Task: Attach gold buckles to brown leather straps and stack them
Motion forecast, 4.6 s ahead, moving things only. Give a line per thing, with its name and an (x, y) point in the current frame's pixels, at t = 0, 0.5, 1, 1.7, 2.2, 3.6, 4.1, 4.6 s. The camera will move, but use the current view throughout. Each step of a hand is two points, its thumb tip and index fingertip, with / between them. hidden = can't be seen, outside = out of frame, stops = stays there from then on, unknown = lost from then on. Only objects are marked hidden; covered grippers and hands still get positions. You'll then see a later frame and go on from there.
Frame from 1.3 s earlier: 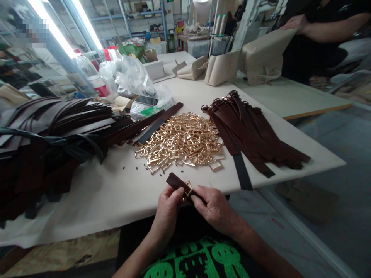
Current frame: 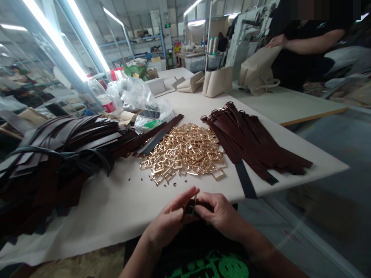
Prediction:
brown leather strap: (200, 205) (199, 231) (172, 171) (176, 160) (174, 159) hidden hidden hidden
gold buckle: (193, 205) (198, 231) (175, 197) (182, 191) (185, 190) hidden hidden hidden
left hand: (187, 210)/(195, 191) (198, 227)/(196, 218) (175, 198)/(178, 199) (183, 197)/(184, 192) (179, 192)/(175, 188) (138, 121)/(137, 122) unknown
right hand: (194, 206)/(194, 213) (200, 214)/(215, 227) (169, 168)/(166, 172) (180, 194)/(175, 195) (180, 186)/(180, 188) unknown

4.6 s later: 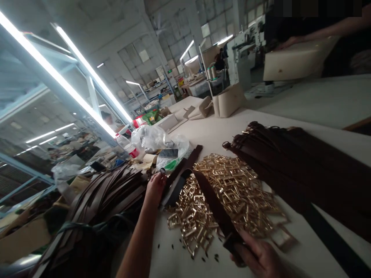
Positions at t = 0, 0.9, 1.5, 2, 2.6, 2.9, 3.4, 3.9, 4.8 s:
brown leather strap: hidden (211, 224) (215, 224) (221, 221) (206, 237) (212, 235) (204, 251) (211, 255) outside
small leather keeper loop: (163, 171) outside (226, 277) outside (232, 271) (233, 272) outside outside hidden
left hand: (162, 172)/(163, 175) outside outside/(224, 271) outside/(236, 276) outside/(231, 263) (207, 250)/(221, 245) (227, 277)/(234, 263) outside/(238, 274) unknown

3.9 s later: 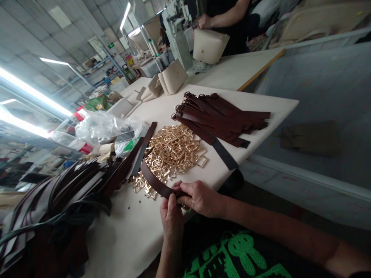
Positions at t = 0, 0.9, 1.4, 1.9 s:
brown leather strap: (154, 181) (205, 161) (216, 87) (200, 109)
right hand: (174, 201)/(171, 198) (196, 173)/(189, 183) (190, 84)/(188, 86) (193, 116)/(192, 121)

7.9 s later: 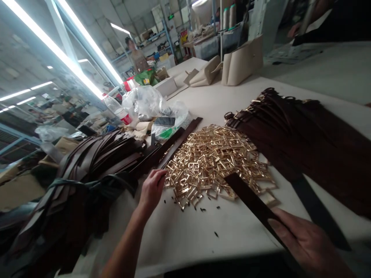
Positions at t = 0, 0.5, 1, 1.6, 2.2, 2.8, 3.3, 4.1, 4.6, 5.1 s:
brown leather strap: (264, 214) (246, 254) (235, 271) (216, 276) (228, 257) (233, 256) (211, 237) hidden hidden (211, 263)
bunch of leather keeper loops: (159, 175) (153, 184) stops
small leather keeper loop: hidden hidden hidden hidden hidden (163, 201) (194, 228) hidden hidden hidden
left hand: (166, 176)/(170, 171) (173, 209)/(174, 198) (188, 258)/(183, 233) (197, 262)/(190, 235) (169, 213)/(170, 209) (160, 201)/(163, 205) (189, 226)/(191, 218) unknown
right hand: (270, 221)/(261, 213) (256, 255)/(262, 271) (271, 249)/(249, 240) outside/(207, 263) (229, 255)/(226, 263) (231, 253)/(229, 259) (217, 245)/(216, 248) unknown

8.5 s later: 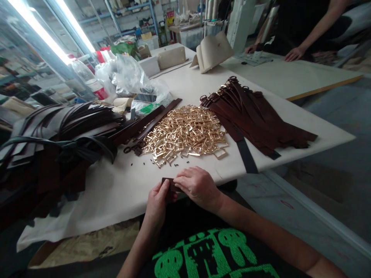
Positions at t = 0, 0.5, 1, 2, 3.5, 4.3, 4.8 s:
brown leather strap: (173, 185) (172, 184) (179, 184) (189, 179) (200, 168) (198, 173) (195, 180)
gold buckle: hidden hidden hidden (170, 157) (184, 163) (196, 170) (190, 179)
left hand: (171, 180)/(174, 185) (170, 179)/(172, 185) (168, 176)/(171, 182) (170, 159)/(169, 159) (182, 165)/(179, 159) (196, 171)/(191, 163) (189, 175)/(186, 167)
right hand: (175, 183)/(177, 186) (180, 176)/(178, 181) (180, 188)/(180, 183) (190, 181)/(187, 180) (200, 170)/(199, 170) (197, 175)/(196, 172) (195, 186)/(194, 189)

